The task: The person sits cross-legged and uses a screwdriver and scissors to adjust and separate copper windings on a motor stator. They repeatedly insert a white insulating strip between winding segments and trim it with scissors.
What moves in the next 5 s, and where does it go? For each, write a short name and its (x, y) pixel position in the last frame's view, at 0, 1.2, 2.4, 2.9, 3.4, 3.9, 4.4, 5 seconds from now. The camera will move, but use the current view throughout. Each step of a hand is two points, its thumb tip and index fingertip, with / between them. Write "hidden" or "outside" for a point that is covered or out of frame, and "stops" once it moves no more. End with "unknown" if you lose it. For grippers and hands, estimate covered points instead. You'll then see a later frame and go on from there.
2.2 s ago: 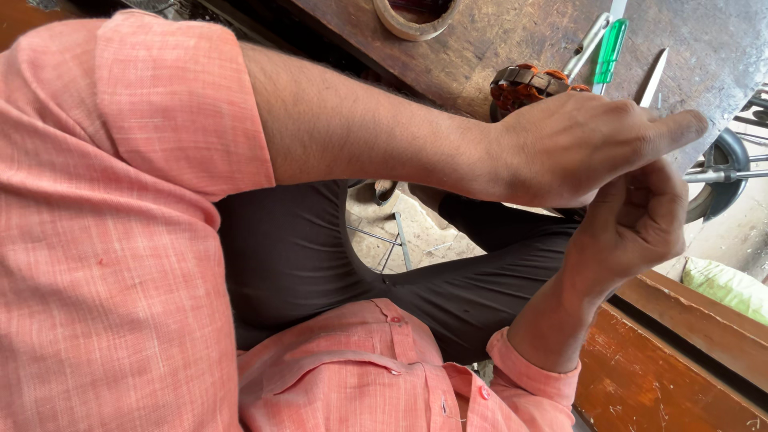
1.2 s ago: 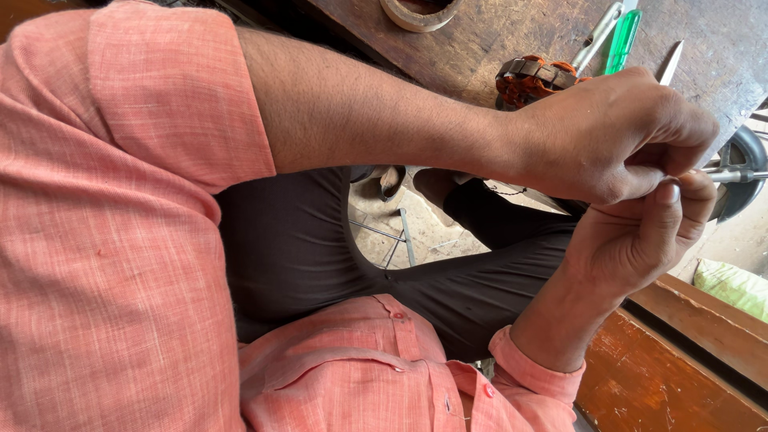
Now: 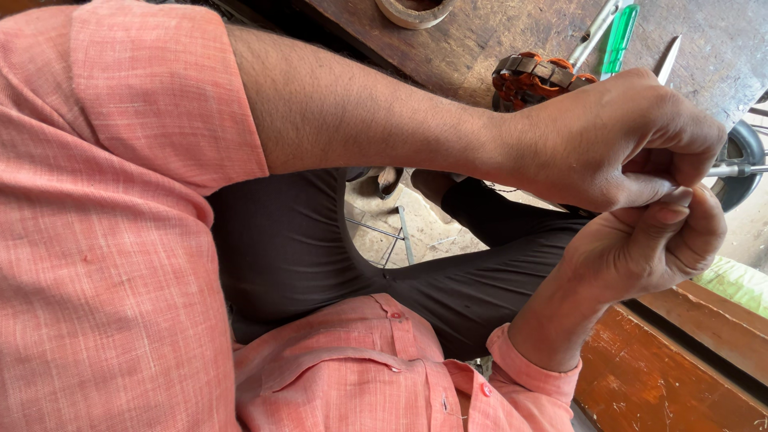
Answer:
motor stator with copper windings: (540, 80) (540, 80) (540, 80) (561, 113) (553, 113) (556, 112) (562, 115) (587, 120)
small white insulating piece: (674, 190) hidden (656, 180) (575, 151) (573, 143) (582, 138) (591, 140) (591, 138)
left hand: (684, 199)/(669, 185) (679, 213)/(680, 191) (652, 194)/(669, 156) (554, 149)/(615, 104) (565, 134)/(598, 112) (562, 130)/(599, 113) (566, 133)/(599, 116) (582, 136)/(607, 116)
right hand: (681, 215)/(687, 194) (685, 200)/(698, 184) (654, 187)/(670, 183) (574, 157)/(594, 160) (568, 150)/(589, 149) (573, 149)/(595, 147) (582, 150)/(603, 147) (582, 149)/(593, 143)

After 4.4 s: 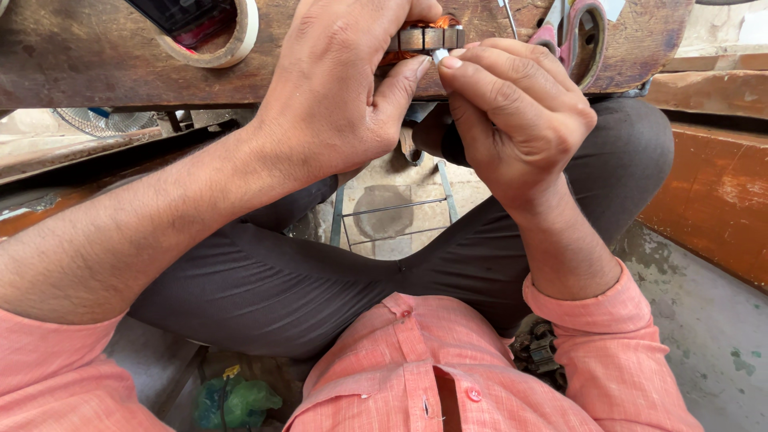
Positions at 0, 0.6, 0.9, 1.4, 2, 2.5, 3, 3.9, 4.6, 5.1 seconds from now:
motor stator with copper windings: (410, 40) (428, 30) (429, 25) (439, 22) (431, 22) (437, 45) (417, 61) (407, 65) (408, 62) (408, 50)
small white insulating piece: (439, 56) (450, 47) (456, 40) (456, 40) (457, 52) (457, 61) (441, 86) (438, 83) (437, 82) hidden
left hand: (411, 66)/(419, 30) (434, 54)/(431, 20) (439, 45)/(432, 13) (444, 33)/(443, 13) (446, 45)/(442, 8) (430, 84)/(426, 33) (428, 96)/(415, 48) (431, 108)/(416, 58) (428, 100)/(434, 54) (423, 100)/(437, 59)
right hand: (446, 70)/(451, 59) (456, 61)/(449, 55) (461, 58)/(458, 51) (456, 48)/(458, 47) (452, 42)/(457, 39) (457, 63)/outside (441, 76)/(454, 26) (441, 83)/(448, 40) (435, 84)/(455, 27) (436, 87)/(446, 36)

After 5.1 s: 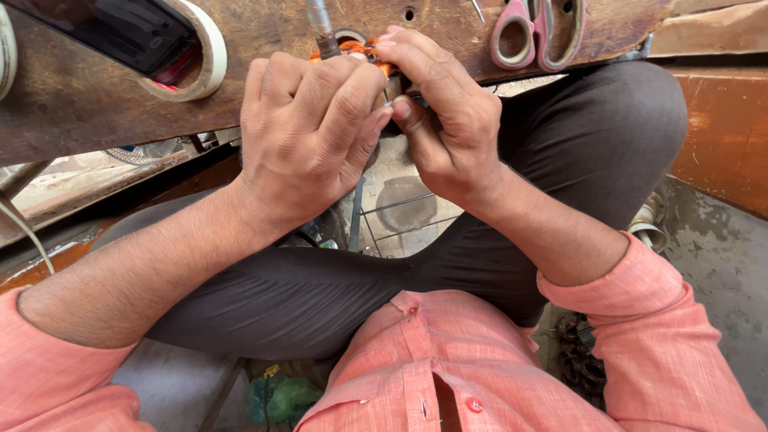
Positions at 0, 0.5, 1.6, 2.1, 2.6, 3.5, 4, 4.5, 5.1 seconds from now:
motor stator with copper windings: (358, 62) (390, 58) (391, 16) (350, 44) (355, 38) outside outside (399, 1) outside
green-handled screwdriver: (478, 11) (478, 11) (478, 11) (478, 11) (478, 11) outside outside outside outside
left hand: (378, 110)/(378, 71) (375, 100)/(365, 39) unknown
right hand: (393, 93)/(390, 43) (394, 77)/(392, 23) (380, 59)/outside (347, 81)/outside (358, 75)/outside outside outside (404, 17)/outside (395, 12)/outside

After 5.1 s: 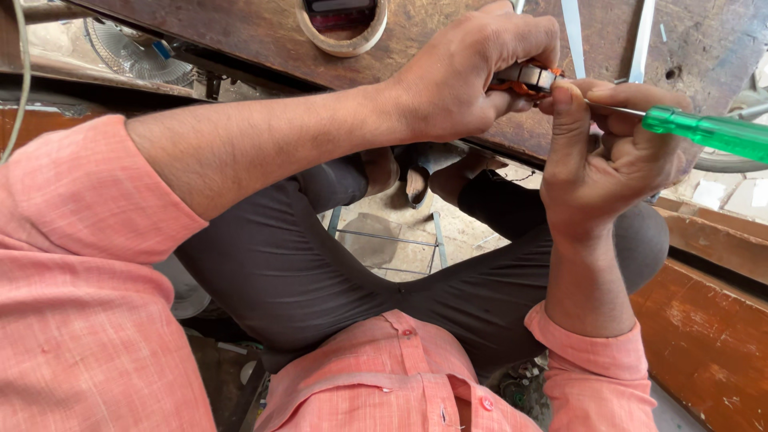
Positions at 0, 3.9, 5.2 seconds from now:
motor stator with copper windings: (521, 79) (484, 53) (484, 53)
pink-handled scissors: (636, 74) (636, 74) (596, 80)
right hand: (567, 91)/(605, 95) (712, 118)/(724, 114) (563, 118)/(612, 80)

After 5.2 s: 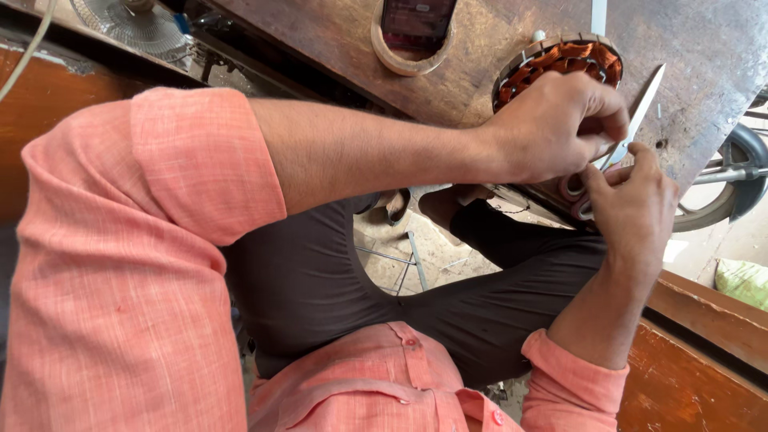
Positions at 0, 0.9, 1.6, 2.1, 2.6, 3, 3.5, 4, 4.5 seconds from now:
motor stator with copper windings: (558, 72) (558, 72) (558, 72) (558, 72) (558, 72) (558, 72) (558, 72) (558, 72) (572, 129)
pink-handled scissors: (622, 146) (573, 152) (592, 149) (627, 152) (630, 142) stops
small white insulating piece: hidden (649, 101) (650, 116) (627, 140) (614, 168) (625, 174) (625, 165) (599, 160) (602, 166)
left hand: (602, 136)/(613, 137) (641, 95)/(660, 78) (641, 110)/(660, 97) (616, 136)/(643, 128) (614, 165)/(630, 158) (622, 171)/(634, 167) (619, 163)/(666, 122) (611, 133)/(637, 75) (559, 126)/(585, 102)
right hand: (585, 171)/(627, 148) (518, 203)/(613, 137) (517, 199)/(628, 136) (617, 177)/(650, 155) (625, 182)/(625, 166) (628, 183)/(630, 169) (620, 171)/(628, 160) (604, 166)/(613, 159) (601, 168)/(615, 170)

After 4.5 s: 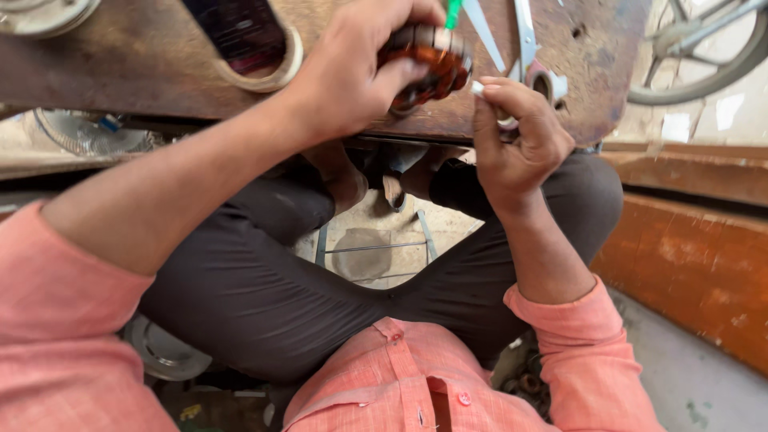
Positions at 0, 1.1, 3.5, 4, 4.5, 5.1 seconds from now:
motor stator with copper windings: (420, 66) (437, 93) (443, 88) (443, 87) (444, 85) (440, 92)
small white insulating piece: (478, 88) (454, 111) (458, 102) (459, 101) (459, 100) hidden
left hand: (413, 67)/(423, 29) (432, 109)/(461, 82) (447, 109)/(452, 81) (448, 107)/(458, 77) (445, 107)/(455, 80) (434, 110)/(449, 76)
right hand: (480, 90)/(490, 87) (457, 120)/(467, 116) unknown

